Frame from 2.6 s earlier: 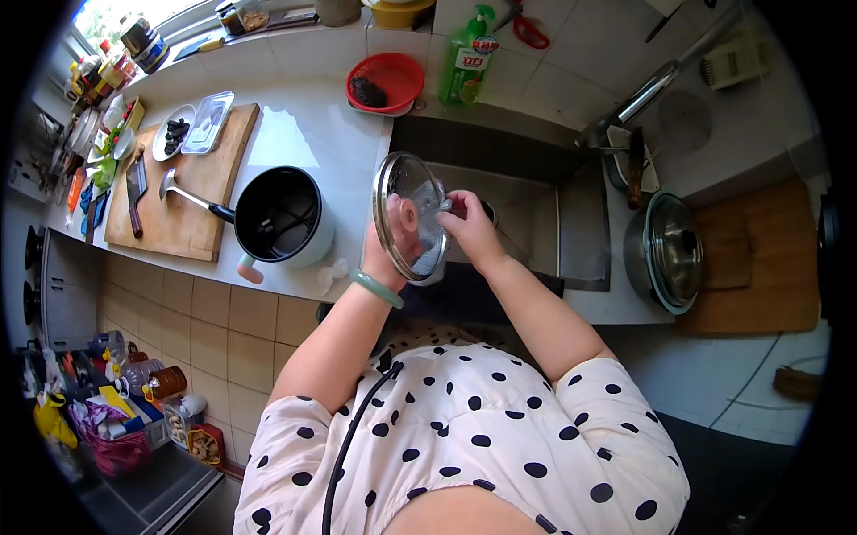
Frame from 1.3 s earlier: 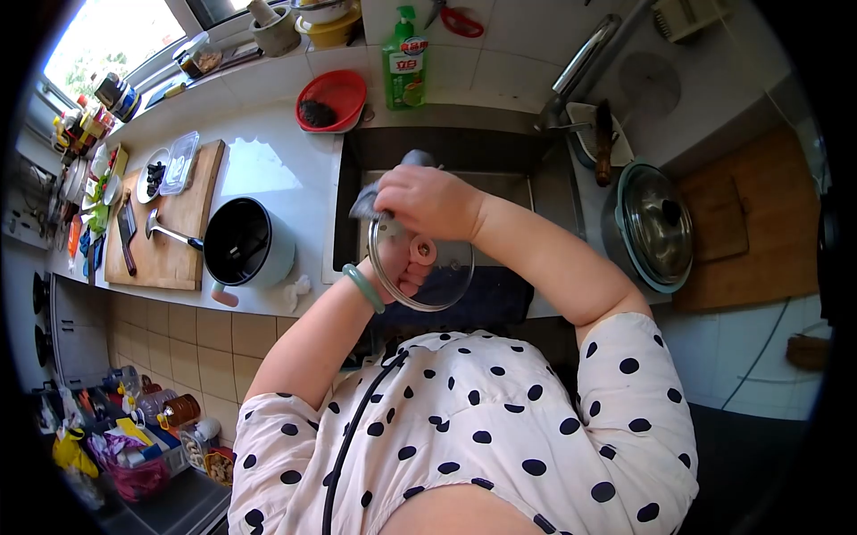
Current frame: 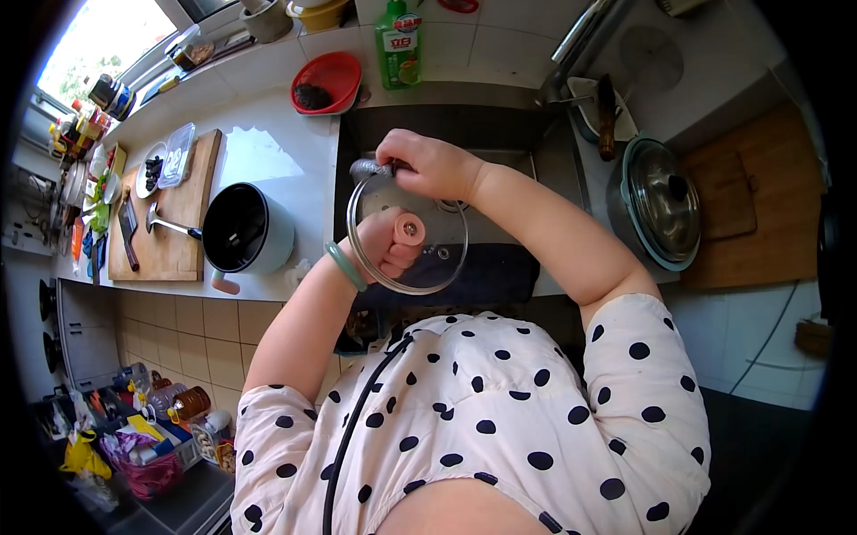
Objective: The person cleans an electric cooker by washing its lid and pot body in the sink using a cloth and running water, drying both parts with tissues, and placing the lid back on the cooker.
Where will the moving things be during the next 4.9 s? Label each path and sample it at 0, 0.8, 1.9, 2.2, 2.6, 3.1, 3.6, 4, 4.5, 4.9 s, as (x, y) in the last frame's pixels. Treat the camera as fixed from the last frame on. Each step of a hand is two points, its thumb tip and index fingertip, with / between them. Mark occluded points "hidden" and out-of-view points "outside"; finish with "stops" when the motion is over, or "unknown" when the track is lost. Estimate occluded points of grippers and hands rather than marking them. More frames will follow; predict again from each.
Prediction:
glass lid with pink knob: (408, 233) (408, 198) (417, 197) (419, 190) (466, 227) (480, 159) (502, 137) (504, 143) (502, 163) (500, 165)
grey dishcloth: (368, 170) (424, 178) (449, 213) (448, 220) (435, 184) (526, 135) (562, 126) (548, 123) (487, 130) (497, 134)
left hand: (415, 216)/(406, 234) (403, 233)/(399, 196) (384, 191)/(396, 186) (422, 220)/(410, 205) (428, 237)/(438, 227) (455, 179)/(458, 169) (484, 157)/(486, 148) (489, 163)/(488, 154) (496, 175)/(498, 167) (487, 178)/(487, 170)
right hand: (402, 173)/(388, 164) (439, 160)/(438, 149) (458, 184)/(466, 178) (458, 199)/(466, 194) (447, 184)/(441, 179) (537, 110)/(541, 102) (578, 106)/(577, 102) (558, 103)/(562, 96) (488, 139)/(486, 138) (497, 145)/(492, 141)

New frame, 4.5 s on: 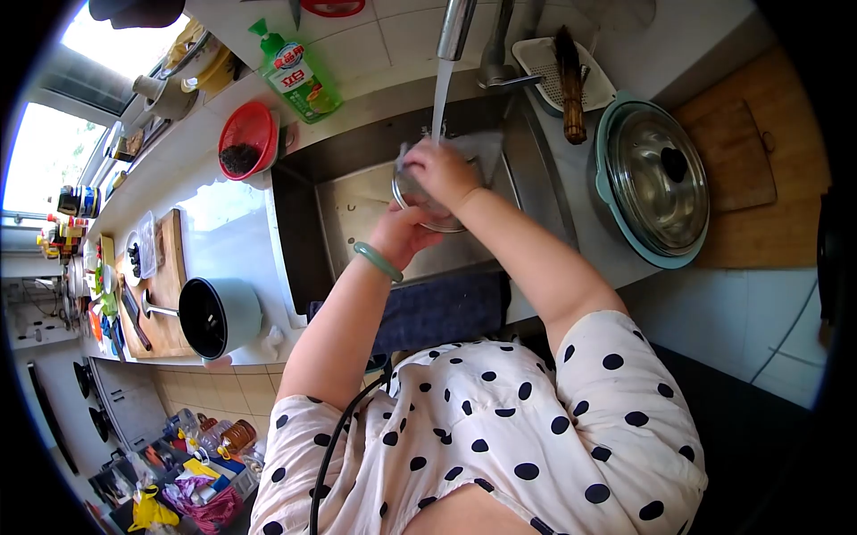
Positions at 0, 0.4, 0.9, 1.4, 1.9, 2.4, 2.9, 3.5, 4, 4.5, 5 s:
glass lid with pink knob: (431, 195) (429, 198) (421, 176) (406, 190) (415, 211) (386, 195) (406, 206) (419, 197) (434, 231) (418, 188) (447, 167)
grey dishcloth: (407, 155) (423, 154) (438, 192) (446, 237) (405, 172) (419, 188) (427, 176) (450, 186) (419, 184) (452, 181) (512, 162)
left hand: (425, 213)/(429, 199) (414, 220)/(416, 207) (416, 220)/(411, 192) (371, 199)/(377, 198) (375, 202)/(381, 204) (343, 192)/(349, 196) (365, 185)/(371, 186) (391, 187)/(388, 187) (410, 224)/(409, 218) (397, 201)/(398, 193) (447, 163)/(443, 152)
right hand: (410, 167)/(409, 165) (425, 169)/(420, 164) (454, 170)/(451, 166) (466, 189)/(466, 189) (415, 166)/(410, 158) (424, 167)/(415, 171) (431, 163)/(421, 163) (451, 172)/(445, 166) (424, 179)/(414, 176) (451, 166)/(444, 157) (522, 141)/(517, 137)

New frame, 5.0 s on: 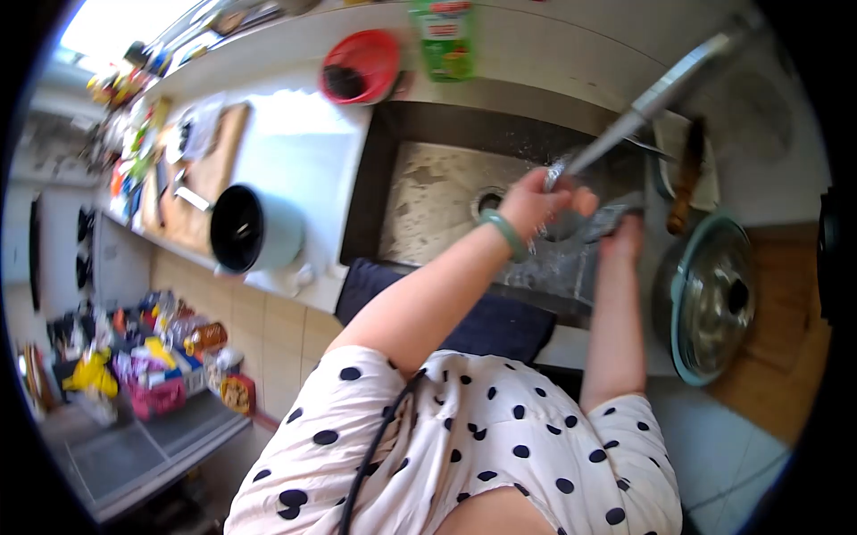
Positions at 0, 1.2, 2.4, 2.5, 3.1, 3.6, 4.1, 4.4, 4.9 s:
glass lid with pink knob: (565, 201) (441, 207) (381, 190) (380, 179) (250, 104) (257, 140) (267, 141) stops
grey dishcloth: (609, 218) hidden (388, 261) (392, 260) (460, 279) (472, 305) (470, 313) (459, 303) (496, 284)
left hand: (569, 198)/(568, 184) (404, 248)/(407, 231) (340, 238)/(335, 227) (331, 229)/(326, 219) (228, 130)/(225, 125) (238, 148)/(243, 151) (241, 152)/(247, 162) (232, 160)/(237, 159) (200, 212)/(197, 204)
right hand: (627, 205)/(625, 199) (446, 231)/(453, 211) (385, 235)/(390, 205) (393, 232)/(400, 192) (472, 244)/(480, 229) (494, 272)/(502, 259) (493, 281)/(501, 269) (481, 275)/(487, 264) (506, 283)/(535, 248)

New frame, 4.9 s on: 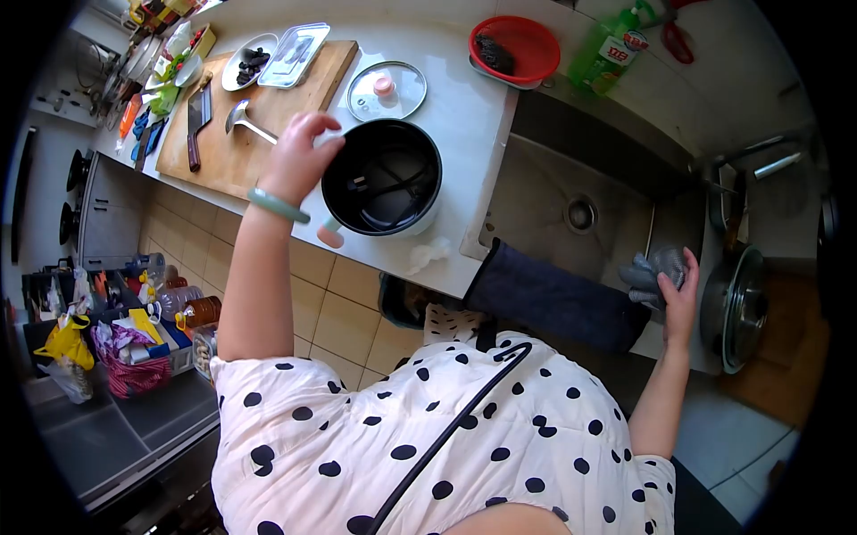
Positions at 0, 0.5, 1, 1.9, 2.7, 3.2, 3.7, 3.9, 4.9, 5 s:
grey dishcloth: (653, 274) (650, 275) (658, 284) (636, 266) (622, 255) (653, 214) (615, 179) (618, 143) (647, 166) (649, 168)
mint green electric cooker pot: (382, 179) (382, 179) (382, 179) (382, 179) (387, 175) (500, 179) (577, 221) (585, 223) (618, 200) (616, 209)
black power cord: (383, 185) (408, 176) (404, 178) (273, 133) stops
left hand: (339, 140)/(333, 128) (381, 190)/(391, 177) (381, 180)/(382, 172) (263, 130)/(261, 138) (359, 231)/(349, 205) (456, 229)/(439, 204) (555, 242)/(547, 219) (545, 253)/(543, 230) (586, 244)/(589, 220) (587, 249)/(590, 232)
right hand: (666, 273)/(684, 249) (666, 273)/(679, 247) (676, 282)/(689, 258) (659, 258)/(671, 232) (647, 243)/(654, 221) (674, 212)/(675, 198) (620, 182)/(622, 155) (629, 155)/(610, 138) (652, 184)/(643, 179) (648, 185)/(637, 180)

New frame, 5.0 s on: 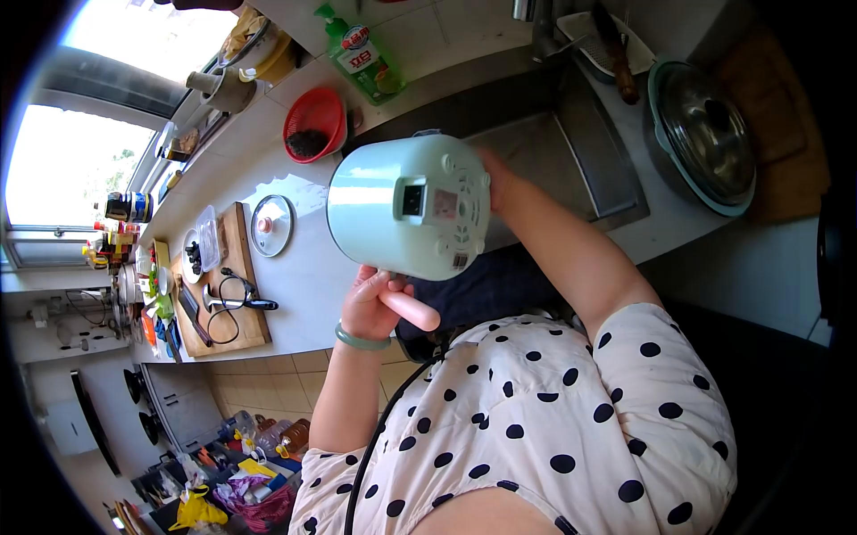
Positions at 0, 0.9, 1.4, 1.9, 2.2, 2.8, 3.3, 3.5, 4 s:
grey dishcloth: (428, 134) (433, 165) (408, 169) (387, 178) (402, 187) (435, 236) (425, 251) (423, 250) (380, 259)
mint green electric cooker pot: (407, 207) (407, 232) (405, 244) (390, 240) (392, 244) (362, 206) (369, 196) (359, 190) (395, 191)
left hand: (380, 271)/(381, 253) (388, 301)/(383, 279) (388, 318)/(389, 297) (378, 310)/(389, 282) (379, 313)/(389, 281) (369, 279)/(374, 250) (389, 261)/(375, 242) (377, 252)/(361, 237) (390, 257)/(377, 242)
right hand: (442, 147)/(426, 156) (445, 169)/(421, 153) (423, 163)/(409, 165) (392, 177)/(376, 164) (395, 183)/(380, 170) (434, 161)/(406, 176) (436, 183)/(405, 194) (434, 199)/(413, 205) (392, 279)/(374, 246)

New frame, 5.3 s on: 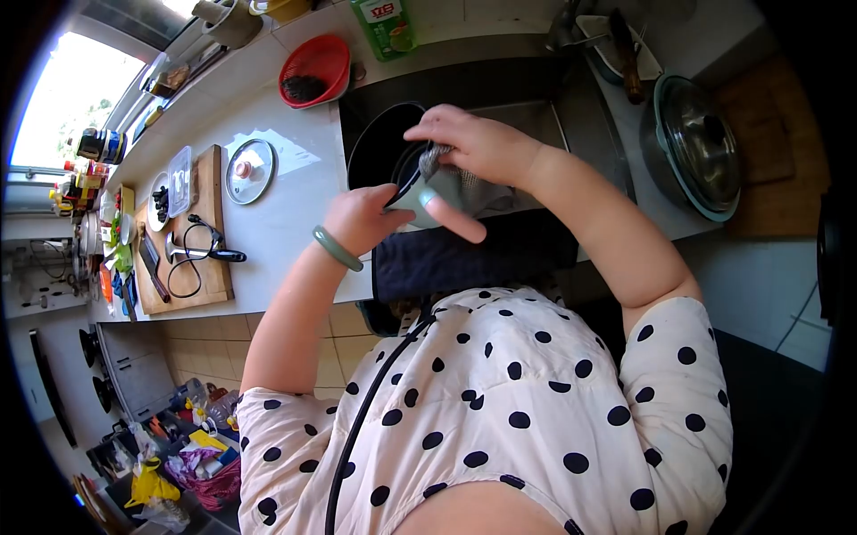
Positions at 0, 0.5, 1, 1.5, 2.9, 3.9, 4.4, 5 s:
grey dishcloth: (458, 179) (420, 170) (420, 165) (423, 169) (462, 189) (432, 138) (480, 199) (438, 179)
mint green electric cooker pot: (408, 163) (398, 182) (411, 192) (412, 191) (376, 167) (400, 179) (394, 159) (401, 182)
left hand: (408, 217)/(387, 208) (425, 203)/(414, 197) (422, 193)/(410, 186) (419, 198)/(410, 189) (419, 199)/(401, 201) (408, 185)/(398, 188) (411, 185)/(398, 188) (404, 187)/(399, 187)
right hand: (439, 159)/(427, 143) (430, 181)/(438, 170) (435, 182)/(427, 172) (441, 180)/(434, 173) (433, 145)/(437, 145) (431, 154)/(436, 128) (410, 142)/(422, 155) (417, 168)/(421, 148)

